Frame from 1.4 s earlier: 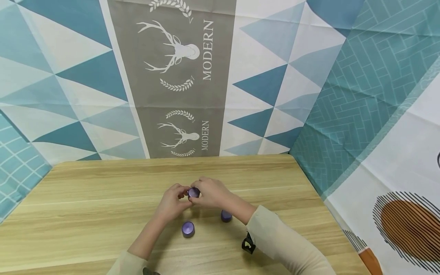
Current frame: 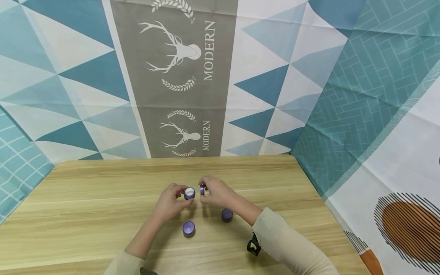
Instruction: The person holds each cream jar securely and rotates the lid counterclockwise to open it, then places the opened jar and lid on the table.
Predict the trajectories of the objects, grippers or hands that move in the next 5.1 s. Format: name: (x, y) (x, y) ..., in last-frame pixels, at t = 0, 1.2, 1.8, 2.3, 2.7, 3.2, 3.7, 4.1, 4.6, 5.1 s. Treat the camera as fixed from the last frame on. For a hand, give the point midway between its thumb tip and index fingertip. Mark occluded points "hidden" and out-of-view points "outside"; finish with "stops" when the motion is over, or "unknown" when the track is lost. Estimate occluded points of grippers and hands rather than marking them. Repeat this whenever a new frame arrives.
small purple cream jar: (190, 194) (186, 194) (185, 195) (185, 196) (185, 197) stops
round purple jar lid: (202, 190) (200, 193) (198, 195) (198, 196) (197, 197) stops
left hand: (186, 197) (182, 197) (181, 198) (181, 200) (180, 201) (180, 203) stops
right hand: (196, 192) (195, 195) (192, 197) (191, 198) (191, 199) stops

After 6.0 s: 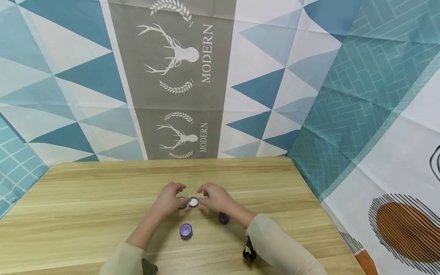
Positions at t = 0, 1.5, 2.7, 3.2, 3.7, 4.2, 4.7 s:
left hand: (183, 195) (203, 194) (204, 193) (203, 194) (204, 196) (205, 195) (204, 192)
right hand: (193, 198) (210, 192) (210, 192) (210, 193) (209, 192) (209, 191) (207, 189)

